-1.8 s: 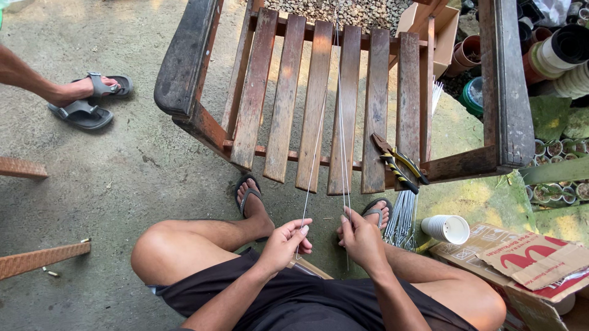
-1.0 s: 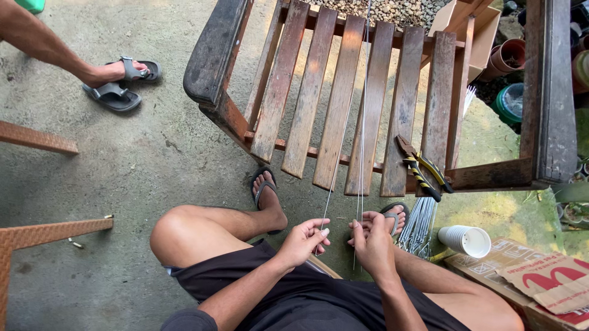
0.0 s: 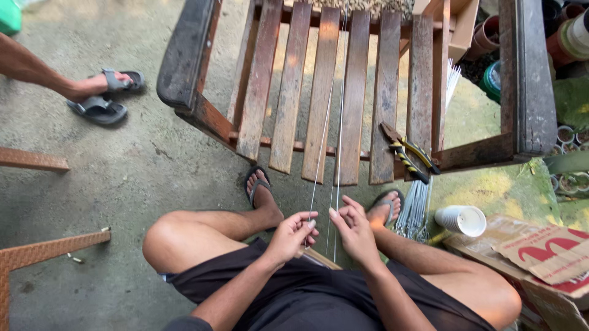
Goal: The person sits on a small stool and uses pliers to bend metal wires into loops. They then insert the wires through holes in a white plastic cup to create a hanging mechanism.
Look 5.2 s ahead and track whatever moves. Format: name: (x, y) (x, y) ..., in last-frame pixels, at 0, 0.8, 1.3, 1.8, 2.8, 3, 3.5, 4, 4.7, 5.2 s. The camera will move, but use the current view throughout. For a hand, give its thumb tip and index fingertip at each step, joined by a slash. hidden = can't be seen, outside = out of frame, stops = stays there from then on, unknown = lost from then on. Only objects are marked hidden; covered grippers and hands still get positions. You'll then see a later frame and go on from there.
yellow and black pliers: (408, 151) (408, 151) (408, 151) (408, 151) (408, 151) (408, 151) (408, 151) (408, 151) (400, 145) (387, 199)
left hand: (316, 220)/(322, 211) (317, 222)/(321, 210) (315, 225)/(319, 213) (321, 220)/(325, 210) (335, 217)/(344, 213) (334, 216)/(344, 211) (336, 221)/(345, 217) (337, 223)/(348, 220) (333, 230)/(342, 227) (329, 229)/(338, 226)
right hand: (333, 213)/(334, 218) (337, 216)/(337, 221) (336, 219)/(337, 224) (328, 224)/(332, 219) (395, 146)/(406, 125) (316, 204)/(298, 186) (334, 177)/(321, 124) (367, 128)/(380, 71) (389, 151)/(410, 133) (369, 205)/(372, 198)

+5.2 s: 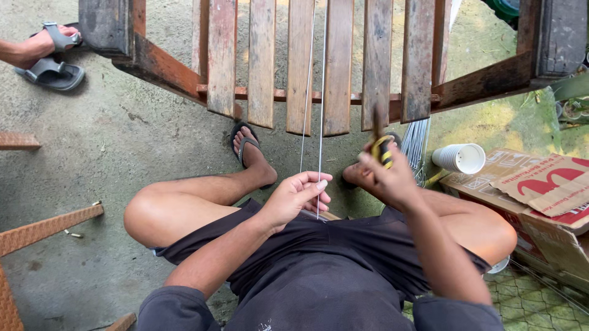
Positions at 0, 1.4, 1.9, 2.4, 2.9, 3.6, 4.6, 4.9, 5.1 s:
three-strand metal wire hanger: (323, 97) (324, 96) (325, 108) (323, 97) (319, 104) (323, 85) (332, 87) (330, 92) (330, 92)
yellow and black pliers: (381, 145) (384, 162) (378, 170) (353, 157) (381, 161) (338, 151) (359, 151) (351, 154) (352, 154)
left hand: (320, 183)/(330, 179) (326, 188)/(335, 181) (324, 191)/(334, 183) (326, 182)/(335, 177) (321, 186)/(330, 179) (331, 183)/(337, 179) (314, 164)/(317, 151) (311, 167)/(314, 154) (315, 171)/(318, 159)
right hand: (361, 154)/(365, 145) (369, 166)/(373, 157) (365, 181)/(370, 176) (336, 170)/(337, 168) (367, 174)/(372, 169) (322, 166)/(328, 162) (338, 167)/(339, 166) (334, 168)/(335, 169) (334, 168)/(336, 169)

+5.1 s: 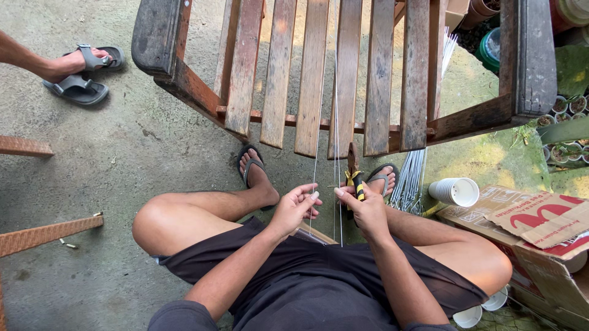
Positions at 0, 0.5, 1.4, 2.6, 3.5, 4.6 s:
three-strand metal wire hanger: (337, 120) (338, 118) (335, 119) (333, 126) (325, 145) (327, 175)
yellow and black pliers: (354, 177) (356, 176) (352, 177) (346, 178) (410, 146) (363, 250)
left hand: (319, 191)/(322, 180) (321, 195)/(326, 188) (315, 198)/(319, 188) (329, 217)/(335, 215) (319, 219)/(327, 212) (323, 228)/(331, 217)
right hand: (337, 189)/(338, 190) (340, 189)/(340, 188) (335, 189)/(335, 189) (332, 191)/(332, 191) (400, 165)/(404, 160) (370, 268)/(364, 253)

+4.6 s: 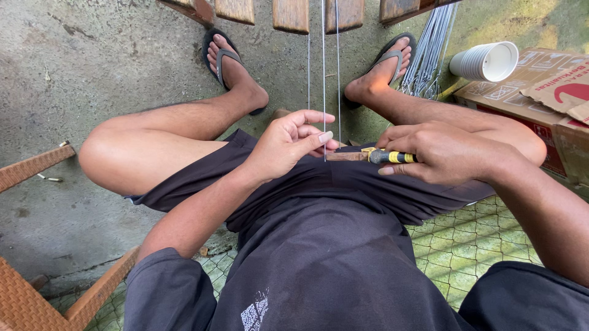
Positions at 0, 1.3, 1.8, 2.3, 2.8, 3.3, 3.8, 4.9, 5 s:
three-strand metal wire hanger: (324, 60) (322, 58) (322, 51) (322, 46) (323, 46) (323, 47) (326, 47) (313, 56) (314, 57)
yellow and black pliers: (375, 156) (371, 157) (370, 157) (371, 155) (369, 155) (368, 151) (373, 146) (362, 165) (362, 165)
left hand: (324, 135)/(333, 120) (322, 136)/(330, 121) (323, 136)/(330, 120) (323, 134)/(330, 121) (323, 133)/(329, 121) (324, 133)/(331, 116) (326, 135)/(334, 119) (312, 134)/(318, 120) (312, 135)/(318, 122)
right hand: (385, 178)/(376, 159) (383, 176)/(374, 157) (378, 178)/(378, 159) (377, 174)/(379, 158) (386, 171)/(376, 154) (386, 161)/(390, 149) (390, 144)/(396, 139) (367, 164)/(389, 184) (368, 164)/(389, 183)

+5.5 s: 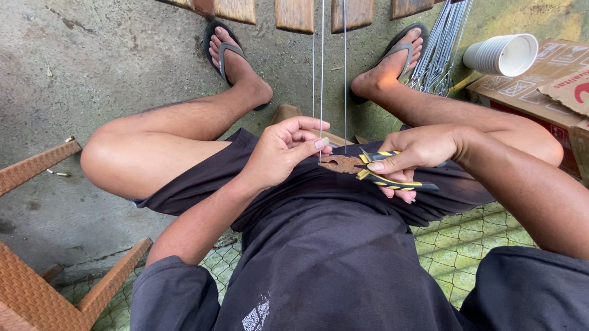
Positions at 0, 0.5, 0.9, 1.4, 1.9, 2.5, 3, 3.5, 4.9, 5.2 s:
three-strand metal wire hanger: (322, 57) (321, 54) (322, 52) (317, 4) outside outside outside outside outside outside
yellow and black pliers: (368, 168) (365, 160) (368, 153) (445, 70) outside outside stops
left hand: (319, 141)/(326, 127) (320, 139)/(324, 126) (322, 138)/(326, 125) (316, 134)/(322, 121) (322, 123)/(329, 113) (326, 109)/(331, 94) (329, 97)/(334, 71) (309, 82)/(312, 61) (314, 98)/(320, 83) (309, 96)/(316, 80)
right hand: (371, 168)/(389, 193) (364, 178)/(389, 179) (371, 175)/(385, 162) (422, 79)/(437, 76) outside (360, 79)/(357, 61) (337, 69)/(323, 51) (350, 62)/(364, 22) (342, 121)/(335, 114) (331, 128)/(326, 120)

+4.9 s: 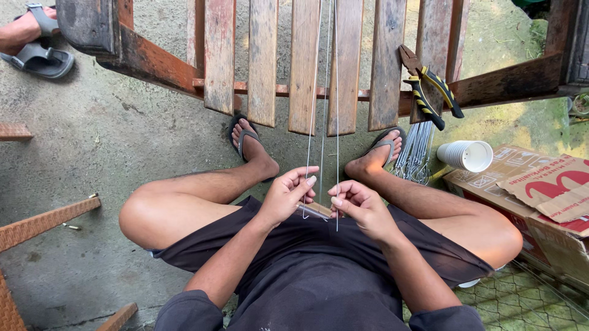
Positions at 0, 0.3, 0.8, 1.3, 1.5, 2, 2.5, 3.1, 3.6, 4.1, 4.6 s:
three-strand metal wire hanger: (325, 101) (328, 103) (326, 113) (321, 114) (322, 117) (321, 128) (321, 159) (324, 167) stops
yellow and black pliers: (427, 85) (427, 85) (427, 85) (427, 85) (427, 85) (418, 84) (375, 225) (363, 241) stops
left hand: (313, 180)/(319, 168) (310, 178)/(315, 166) (316, 180)/(321, 166) (313, 191)/(324, 188) (318, 193)/(328, 190) (317, 206)/(326, 195) (317, 212)/(327, 205) (320, 218)/(329, 212) stops
right hand: (335, 200)/(330, 194) (326, 205)/(323, 198) (322, 208)/(318, 201) (316, 211)/(312, 199) (362, 170)/(370, 161) (412, 96)/(437, 72) (381, 246)/(377, 231) (377, 259)/(368, 247) (372, 259)/(367, 246) (372, 260)/(371, 244) (387, 253)/(363, 227)

